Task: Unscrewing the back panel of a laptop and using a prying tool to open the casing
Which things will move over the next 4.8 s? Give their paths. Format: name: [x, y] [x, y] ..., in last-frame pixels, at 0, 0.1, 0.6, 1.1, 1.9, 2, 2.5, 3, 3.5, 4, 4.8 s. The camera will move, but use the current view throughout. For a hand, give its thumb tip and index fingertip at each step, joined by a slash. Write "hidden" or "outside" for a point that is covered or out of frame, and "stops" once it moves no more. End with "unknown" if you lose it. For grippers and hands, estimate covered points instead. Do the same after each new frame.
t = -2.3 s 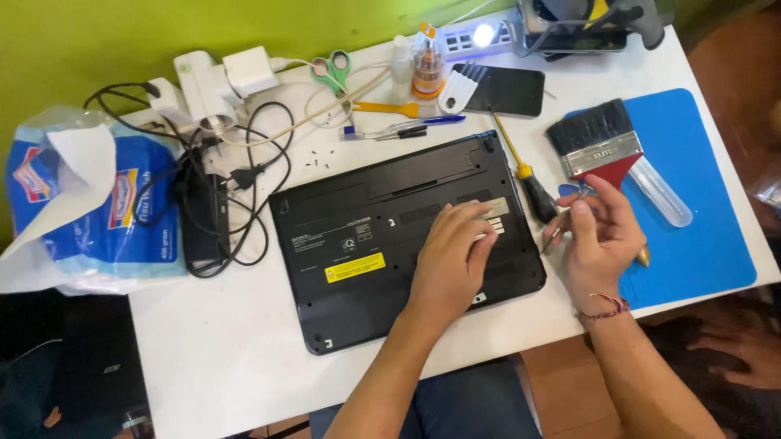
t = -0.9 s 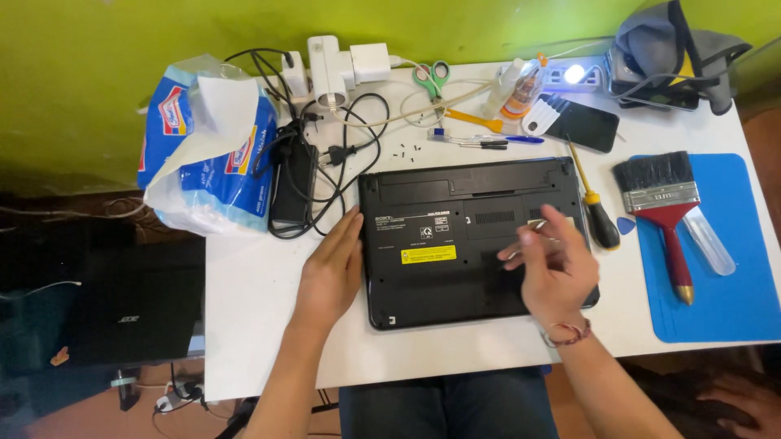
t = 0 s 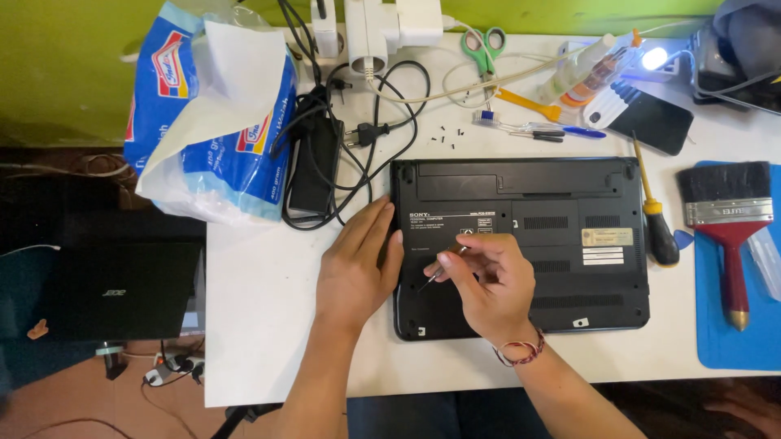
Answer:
small metal precision screwdriver: [442, 270] [441, 269] [431, 271] [433, 277] [412, 287] [412, 288] [400, 297] [544, 256] [531, 266] stops
right hand: [447, 258]/[461, 241] [444, 262]/[457, 244] [436, 266]/[451, 252] [450, 275]/[469, 264] [411, 293]/[414, 296] [411, 290]/[414, 294] [415, 300]/[398, 303] [549, 250]/[566, 233] [528, 258]/[543, 251] [526, 264]/[539, 258] [536, 268]/[530, 259]

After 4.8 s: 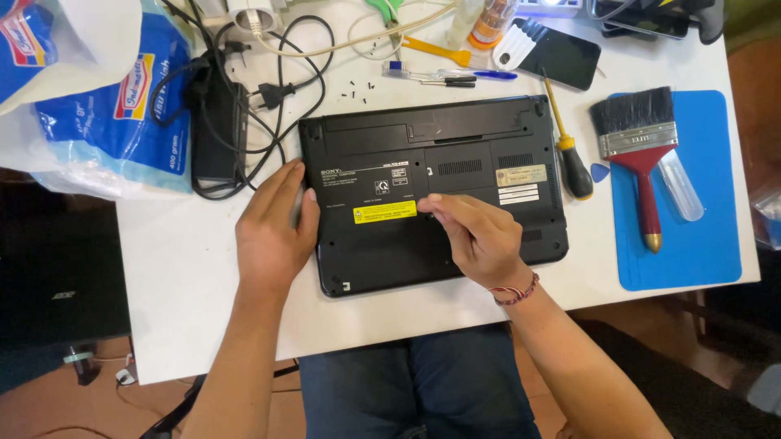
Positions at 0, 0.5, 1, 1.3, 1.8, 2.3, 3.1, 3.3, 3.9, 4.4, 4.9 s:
left hand: [308, 187]/[302, 164] [327, 157]/[309, 120] [312, 151]/[302, 122] stops
right hand: [436, 208]/[428, 199] [439, 207]/[436, 193] [435, 205]/[430, 198] [440, 203]/[444, 190] [439, 203]/[435, 196] [428, 208]/[423, 200] [431, 206]/[426, 196] [436, 204]/[429, 196] [437, 208]/[432, 205] [437, 205]/[427, 200] [438, 206]/[433, 204]

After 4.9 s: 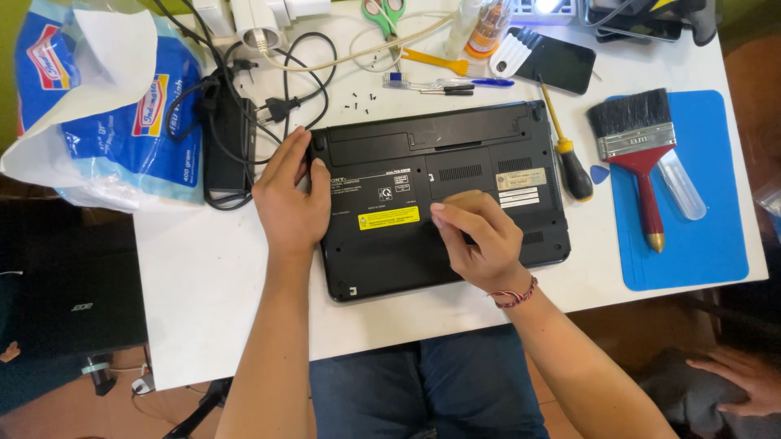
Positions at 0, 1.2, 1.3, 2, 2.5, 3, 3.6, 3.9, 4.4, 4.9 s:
small metal precision screwdriver: [433, 215] [438, 216] [443, 216] [455, 212] [441, 217] [448, 217] [442, 206] stops
tiny black screw: hidden hidden hidden hidden hidden hidden [411, 199] [405, 201] [393, 196] [357, 176]
left hand: [315, 159]/[307, 133] [315, 159]/[307, 133] [315, 159]/[308, 133] [315, 160]/[307, 134] [315, 159]/[308, 133] [315, 160]/[308, 134] [318, 160]/[307, 134] [321, 162]/[310, 138] [407, 207]/[399, 184] [355, 178]/[356, 174]
right hand: [439, 211]/[434, 208] [445, 212]/[440, 200] [450, 213]/[446, 196] [463, 208]/[469, 198] [446, 212]/[445, 208] [454, 211]/[455, 207] [451, 210]/[463, 213] stops

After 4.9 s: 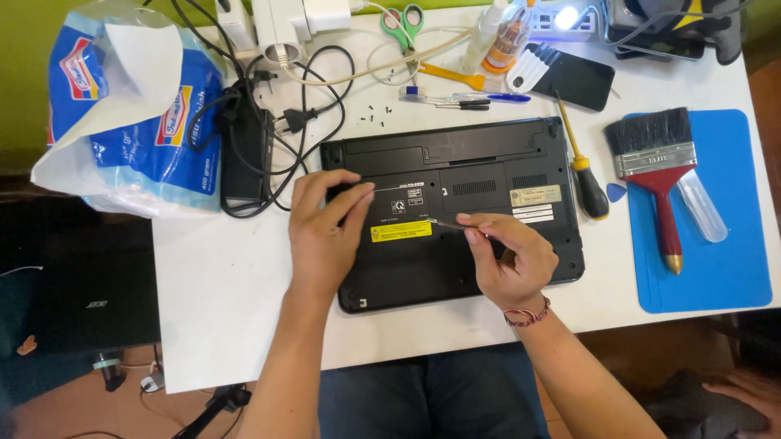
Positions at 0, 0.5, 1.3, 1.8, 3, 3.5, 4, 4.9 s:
small metal precision screwdriver: [454, 226] [456, 227] [453, 225] [446, 239] [377, 303] [393, 303] [470, 285] [461, 269]
tiny black screw: [372, 189] [373, 111] stops
left hand: [370, 191]/[371, 188] [367, 122]/[372, 117] [324, 174]/[326, 160] [329, 177]/[323, 160] [325, 179]/[326, 148] [325, 178]/[325, 148] [327, 178]/[328, 147] [333, 176]/[325, 149]
right hand: [466, 225]/[480, 231] [464, 223]/[477, 229] [464, 224]/[477, 227] [451, 228]/[467, 223] [383, 309]/[383, 309] [402, 305]/[402, 301] [480, 278]/[489, 274] [473, 257]/[483, 250]

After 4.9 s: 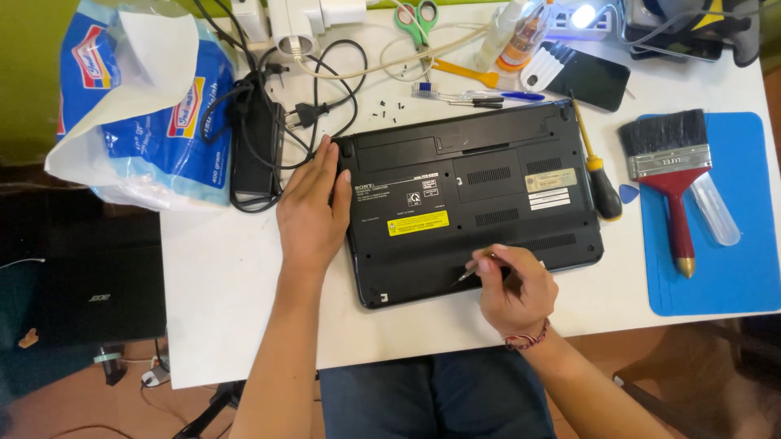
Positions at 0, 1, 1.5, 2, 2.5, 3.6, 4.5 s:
small metal precision screwdriver: [473, 268] [374, 294] [358, 316] [367, 304] [370, 306] [362, 306] [357, 308]
left hand: [345, 172]/[338, 144] [362, 185]/[334, 140] stops
right hand: [486, 256]/[497, 250] [377, 296]/[377, 293] [368, 317]/[358, 320] [372, 309]/[369, 315] [374, 311]/[372, 314] [373, 310]/[366, 311] [362, 322]/[347, 322]

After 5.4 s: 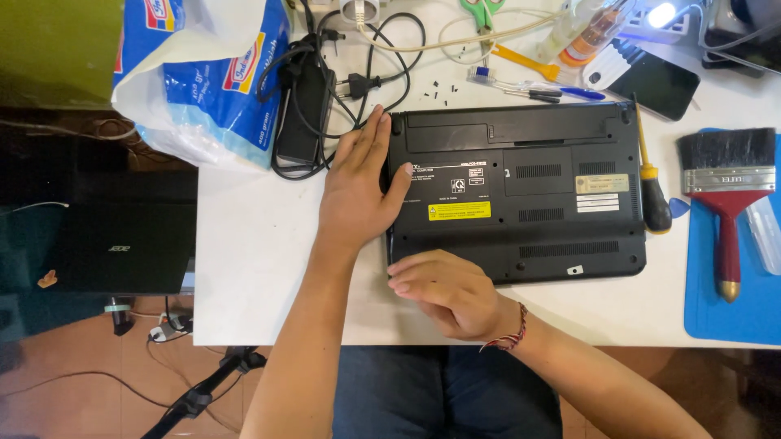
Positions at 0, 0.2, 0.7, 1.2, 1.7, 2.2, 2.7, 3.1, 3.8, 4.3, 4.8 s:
small metal precision screwdriver: [394, 284] [400, 285] [394, 285] [398, 287] [409, 281] [406, 281] [410, 281] [422, 271] [491, 75] stops
tiny black screw: hidden hidden hidden hidden hidden hidden hidden [407, 282] [451, 102] [450, 94] [446, 86]
left hand: [408, 163]/[386, 113] [408, 160]/[386, 113] [408, 162]/[386, 113] [408, 163]/[386, 113] [408, 162]/[386, 112] [407, 161]/[387, 114] [408, 161]/[386, 114] [407, 161]/[387, 114] [405, 163]/[388, 118] [406, 163]/[387, 116] [433, 125]/[422, 93]
right hand: [410, 298]/[394, 290] [408, 296]/[397, 293] [409, 297]/[390, 294] [408, 301]/[391, 294] [417, 286]/[411, 281] [415, 285]/[411, 285] [415, 284]/[415, 282] [427, 273]/[430, 263] [510, 57]/[530, 36] [496, 63]/[509, 52] [506, 61]/[524, 52]

